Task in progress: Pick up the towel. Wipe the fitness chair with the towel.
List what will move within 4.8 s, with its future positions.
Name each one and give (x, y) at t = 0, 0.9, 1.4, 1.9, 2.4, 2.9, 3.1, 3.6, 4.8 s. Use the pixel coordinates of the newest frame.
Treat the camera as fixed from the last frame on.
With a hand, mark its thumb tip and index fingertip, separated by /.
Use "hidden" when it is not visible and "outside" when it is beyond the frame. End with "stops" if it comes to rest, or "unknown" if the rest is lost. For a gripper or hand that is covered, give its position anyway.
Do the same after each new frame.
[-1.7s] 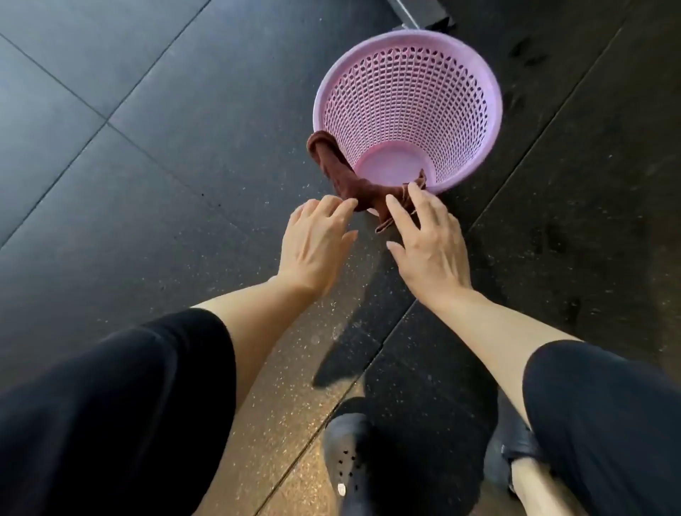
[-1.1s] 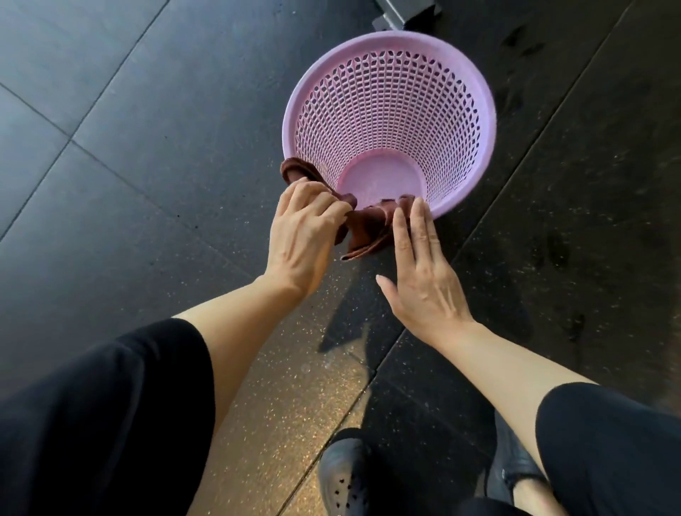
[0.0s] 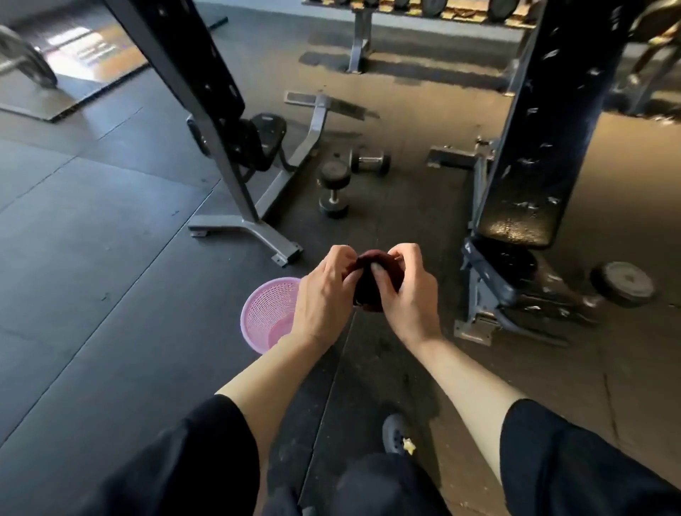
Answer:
dark reddish-brown towel: (372, 277) outside (650, 258) (600, 261) (551, 266) (560, 278) (543, 273) (569, 280) (557, 279)
left hand: (353, 269)/(350, 262) (605, 264)/(614, 246) (598, 261)/(594, 250) (581, 295)/(567, 286) (572, 310)/(555, 301) (572, 314)/(555, 304) (574, 313)/(555, 304) (588, 311)/(571, 305) (571, 295)/(568, 302)
right hand: (374, 266)/(385, 258) (674, 275)/outside (644, 267)/(631, 251) (603, 270)/(582, 257) (559, 274)/(537, 267) (566, 294)/(548, 293) (551, 291)/(534, 287) (577, 295)/(562, 293) (564, 288)/(562, 294)

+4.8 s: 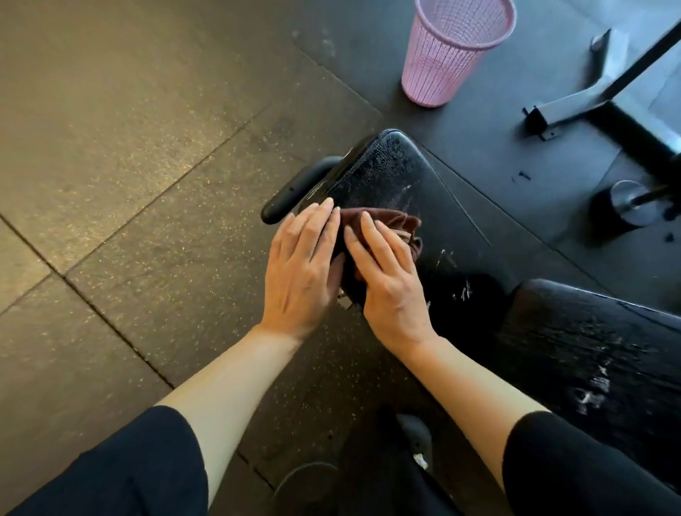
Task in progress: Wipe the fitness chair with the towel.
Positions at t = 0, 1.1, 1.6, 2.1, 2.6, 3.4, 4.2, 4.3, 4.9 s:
dark reddish-brown towel: (383, 232) (392, 206) (422, 200) (395, 244) (398, 266) (435, 303) (462, 306) (456, 313) (496, 273)
left hand: (339, 245)/(331, 206) (354, 246)/(363, 219) (353, 253)/(355, 225) (354, 259)/(356, 232) (372, 303)/(368, 275) (381, 338)/(394, 309) (399, 341)/(410, 315) (401, 340)/(411, 316) (400, 328)/(410, 303)
right hand: (359, 269)/(350, 231) (382, 228)/(381, 194) (411, 222)/(422, 187) (388, 272)/(387, 241) (393, 290)/(390, 261) (420, 320)/(426, 291) (444, 313)/(457, 289) (438, 325)/(452, 299) (487, 276)/(497, 264)

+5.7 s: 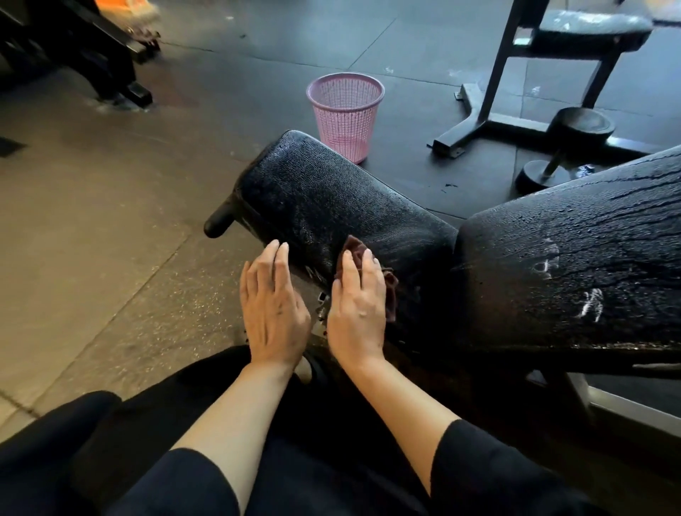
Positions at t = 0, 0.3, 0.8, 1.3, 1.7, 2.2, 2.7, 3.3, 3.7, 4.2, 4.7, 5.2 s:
dark reddish-brown towel: (364, 272) (275, 206) (316, 233) (366, 254) (395, 251) (382, 244) (407, 238) (395, 229) (340, 206) (290, 155) (261, 173) (236, 255)
left hand: (287, 281)/(278, 245) (245, 270)/(228, 236) (267, 274)/(261, 237) (375, 272)/(337, 223) (359, 263)/(372, 248) (336, 286)/(348, 256) (352, 283)/(358, 250) (339, 265)/(335, 229) (270, 235)/(254, 201) (261, 225)/(243, 196) (231, 242)/(214, 218) (236, 252)/(232, 234)
right hand: (340, 280)/(348, 255) (257, 229)/(250, 190) (297, 257)/(297, 220) (384, 238)/(370, 230) (397, 261)/(394, 264) (362, 273)/(368, 235) (371, 240)/(391, 217) (361, 217)/(395, 194) (296, 219)/(322, 177) (256, 183)/(255, 149) (241, 191)/(233, 160) (260, 284)/(239, 255)

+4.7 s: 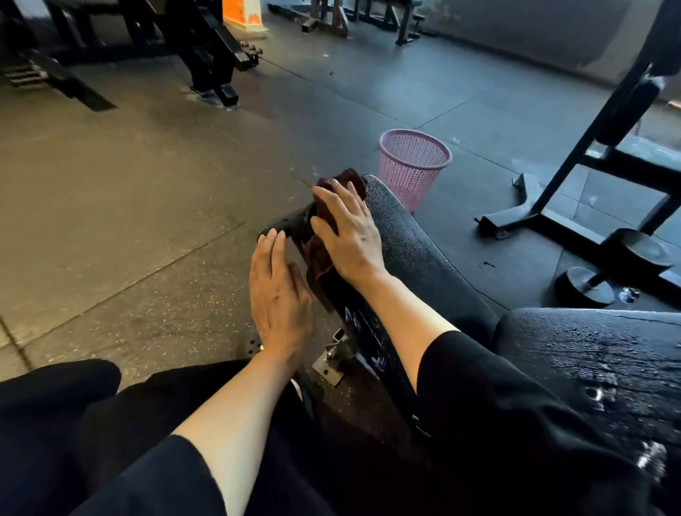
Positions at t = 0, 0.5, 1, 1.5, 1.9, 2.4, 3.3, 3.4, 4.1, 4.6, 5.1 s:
dark reddish-brown towel: (335, 207) (294, 280) (295, 238) (290, 240) (290, 255) (308, 250) (287, 270) (297, 246) (321, 293) (354, 357) (350, 335)
left hand: (288, 263)/(279, 235) (297, 278)/(296, 258) (291, 242)/(289, 232) (291, 243)/(274, 228) (294, 260)/(280, 248) (305, 252)/(296, 246) (278, 254)/(263, 251) (301, 250)/(285, 240) (328, 297)/(317, 291) (364, 364)/(355, 352) (342, 321)/(332, 316)
right hand: (312, 218)/(315, 188) (305, 315)/(298, 281) (356, 291)/(354, 262) (351, 305)/(354, 263) (349, 307)/(352, 263) (349, 311)/(350, 264) (348, 313)/(353, 263) (349, 314)/(352, 264) (356, 302)/(349, 263) (397, 349)/(386, 308) (398, 371)/(393, 325)

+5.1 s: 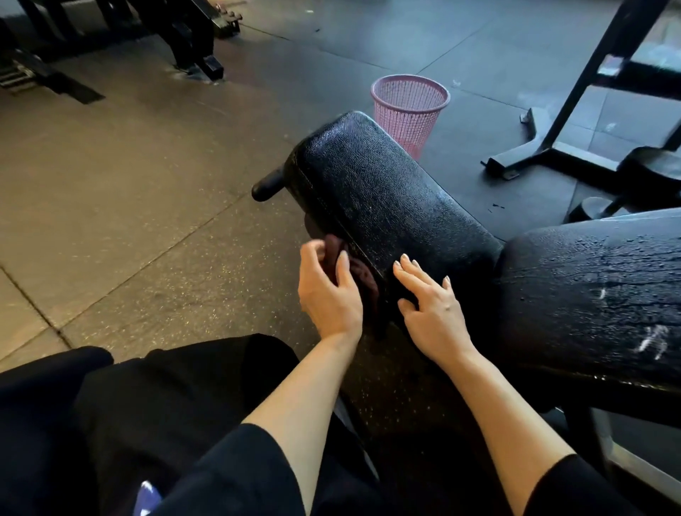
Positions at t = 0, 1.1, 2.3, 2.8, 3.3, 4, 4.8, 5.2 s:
dark reddish-brown towel: (349, 268) (343, 282) (368, 305) (381, 300) (314, 253) (371, 289) (325, 252) (306, 236)
left hand: (341, 256)/(330, 252) (332, 260)/(321, 251) (375, 309)/(374, 298) (370, 289)/(363, 283) (300, 238)/(287, 228) (373, 285)/(358, 268) (318, 264)/(316, 240) (272, 232)/(273, 204)
right hand: (402, 300)/(393, 257) (399, 296)/(393, 255) (411, 298)/(395, 266) (440, 337)/(433, 301) (424, 312)/(418, 285) (411, 322)/(412, 278) (344, 299)/(335, 247) (325, 234)/(310, 208)

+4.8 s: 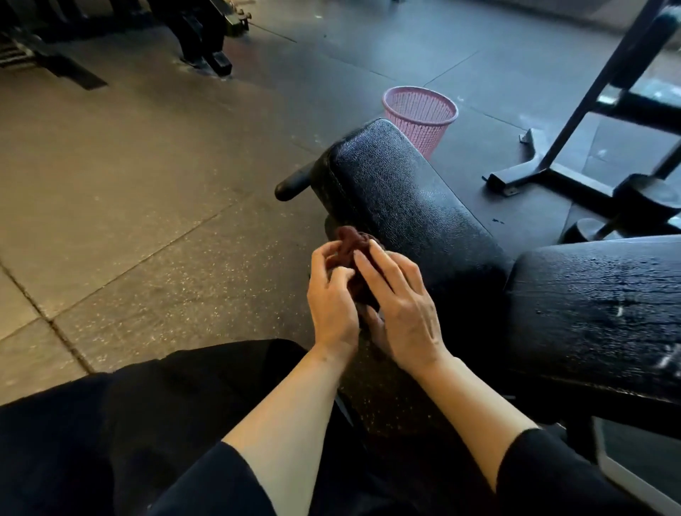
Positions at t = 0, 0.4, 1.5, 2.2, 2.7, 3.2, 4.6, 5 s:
dark reddish-brown towel: (354, 255) (333, 239) (425, 338) (435, 338) (460, 394) (473, 408) (456, 391) (442, 380)
left hand: (348, 267)/(347, 243) (298, 232)/(300, 204) (364, 299)/(365, 247) (371, 343)/(398, 287) (377, 374)/(418, 326) (381, 388)/(429, 341) (383, 371)/(423, 330) (363, 353)/(388, 302)
right hand: (368, 304)/(364, 252) (352, 238)/(340, 211) (427, 348)/(410, 334) (445, 353)/(432, 338) (477, 441)/(468, 403) (478, 445)/(476, 423) (472, 444)/(454, 406) (456, 416)/(444, 400)

